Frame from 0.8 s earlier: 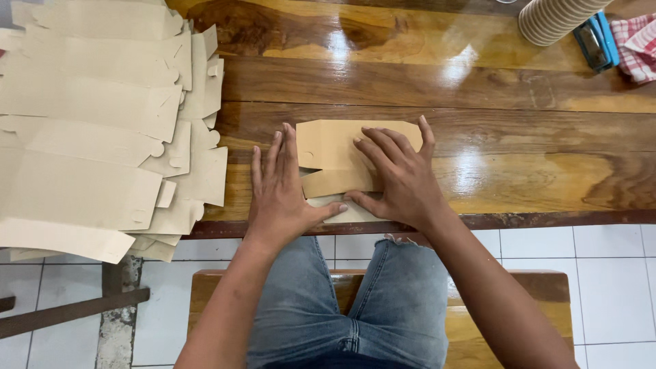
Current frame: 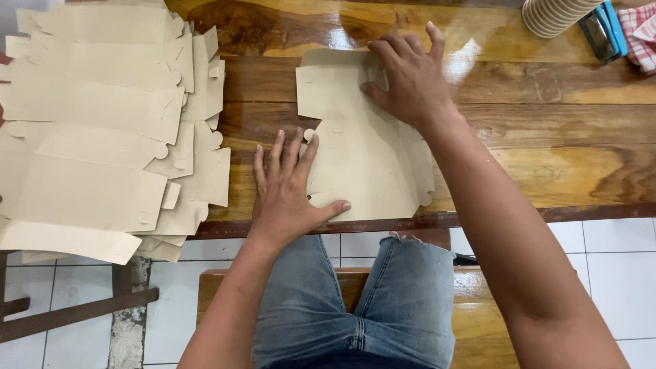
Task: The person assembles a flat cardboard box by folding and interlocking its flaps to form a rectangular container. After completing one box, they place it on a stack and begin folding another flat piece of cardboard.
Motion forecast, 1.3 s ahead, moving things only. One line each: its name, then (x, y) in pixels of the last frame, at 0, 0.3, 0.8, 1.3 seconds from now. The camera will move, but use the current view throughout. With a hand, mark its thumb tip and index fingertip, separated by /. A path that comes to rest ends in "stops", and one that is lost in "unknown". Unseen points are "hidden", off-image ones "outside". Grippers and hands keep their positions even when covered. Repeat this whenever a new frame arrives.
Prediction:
left hand: (350, 206)/(316, 136) (350, 205)/(320, 143) (353, 208)/(319, 146) (352, 203)/(324, 147)
right hand: (364, 85)/(372, 47) (366, 91)/(380, 50) (433, 142)/(426, 113) (441, 184)/(410, 168)

